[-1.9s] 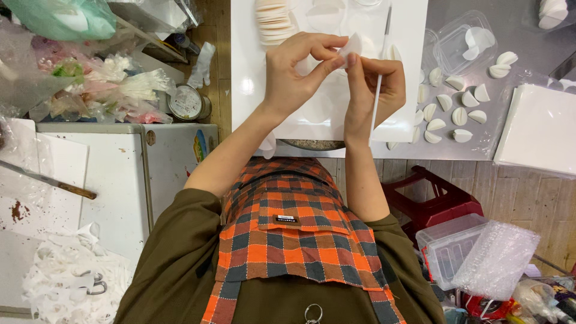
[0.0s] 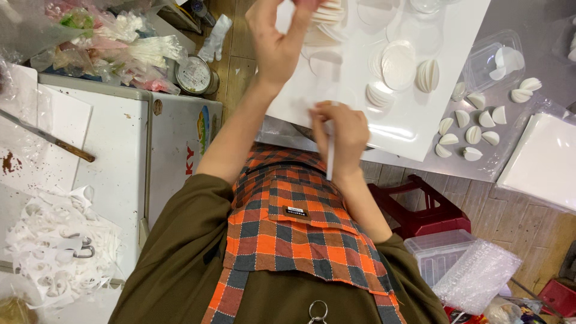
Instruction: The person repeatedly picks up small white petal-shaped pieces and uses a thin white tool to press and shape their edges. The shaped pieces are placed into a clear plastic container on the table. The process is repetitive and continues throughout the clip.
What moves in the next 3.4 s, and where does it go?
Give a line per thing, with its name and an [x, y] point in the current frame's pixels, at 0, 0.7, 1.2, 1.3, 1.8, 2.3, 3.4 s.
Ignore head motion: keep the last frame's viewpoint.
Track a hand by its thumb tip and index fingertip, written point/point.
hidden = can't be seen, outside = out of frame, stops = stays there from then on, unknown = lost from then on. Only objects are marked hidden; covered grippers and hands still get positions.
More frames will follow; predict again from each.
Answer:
thin white brush: [330, 148] [396, 111] [399, 111] [387, 115] [407, 123] [427, 122] [285, 70]
white round paper petal: hidden [365, 96] [366, 97] [372, 95] [376, 100] [395, 103] [258, 89]
translucent white paper disc: hidden [340, 101] [340, 101] [344, 105] [366, 110] [386, 109] [269, 96]
creased white paper disc: [378, 9] [378, 9] [378, 9] [378, 9] [371, 14] [364, 17] [199, 99]
left hand: [316, 2]/[313, 0] [317, 69]/[314, 61] [330, 85]/[330, 82] [340, 92]/[343, 84] [371, 56]/[369, 35] [375, 25]/[371, 15] [219, 95]/[207, 76]
right hand: [312, 111]/[319, 113] [375, 101]/[381, 95] [375, 100]/[381, 93] [363, 108]/[369, 100] [382, 113]/[390, 110] [402, 110]/[412, 111] [262, 89]/[274, 81]

